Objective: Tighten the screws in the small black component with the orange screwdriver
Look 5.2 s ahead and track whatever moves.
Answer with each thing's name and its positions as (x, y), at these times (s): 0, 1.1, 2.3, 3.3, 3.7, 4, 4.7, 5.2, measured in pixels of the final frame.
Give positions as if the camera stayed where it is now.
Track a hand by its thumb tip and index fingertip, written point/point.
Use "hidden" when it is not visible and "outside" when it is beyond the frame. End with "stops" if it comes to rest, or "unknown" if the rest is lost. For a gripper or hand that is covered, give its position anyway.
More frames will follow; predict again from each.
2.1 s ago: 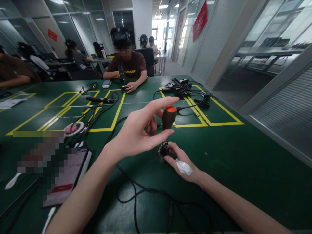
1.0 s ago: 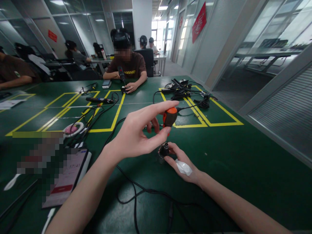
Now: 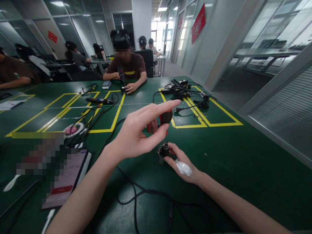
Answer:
orange and black screwdriver: (165, 120) (168, 121) (167, 124) (165, 126) (162, 127) (163, 125) (163, 124) (167, 128)
left hand: (166, 127)/(181, 107) (169, 131)/(177, 107) (170, 134)/(176, 111) (173, 139)/(182, 103) (167, 137)/(185, 107) (173, 133)/(180, 111) (177, 122)/(177, 120) (180, 117)/(175, 119)

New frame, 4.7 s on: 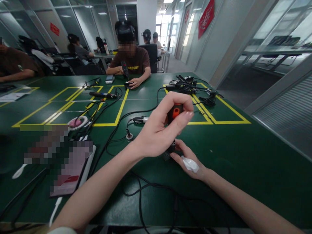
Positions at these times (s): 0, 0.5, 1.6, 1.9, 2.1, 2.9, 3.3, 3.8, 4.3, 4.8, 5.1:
orange and black screwdriver: (175, 116) (180, 121) (174, 121) (175, 121) (174, 120) (171, 122) (170, 123) (171, 121) stops
left hand: (192, 114)/(190, 112) (195, 109)/(189, 111) (186, 98)/(191, 112) (188, 97)/(194, 112) (185, 95)/(190, 110) (188, 96)/(186, 108) (194, 100)/(181, 108) (185, 97)/(181, 108) (181, 93)/(183, 114) (183, 90)/(184, 117) (181, 93)/(181, 115)

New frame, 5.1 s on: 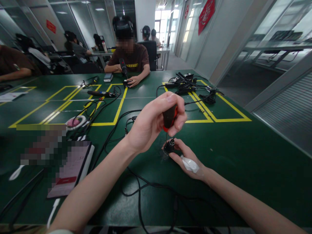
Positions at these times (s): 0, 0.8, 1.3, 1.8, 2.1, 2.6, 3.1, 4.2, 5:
left hand: (180, 90)/(180, 114) (181, 95)/(180, 118) (183, 95)/(184, 117) (184, 96)/(177, 118) (177, 81)/(184, 117) (183, 94)/(182, 113) (178, 82)/(178, 118) (180, 90)/(174, 114) (175, 84)/(182, 117)

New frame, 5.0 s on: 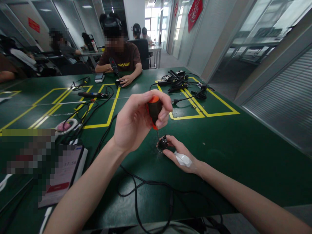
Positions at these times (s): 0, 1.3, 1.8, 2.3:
orange and black screwdriver: (156, 116) (161, 115) (161, 117) (162, 115)
left hand: (159, 81)/(168, 114) (169, 90)/(178, 105) (177, 95)/(171, 103) (169, 88)/(175, 106)

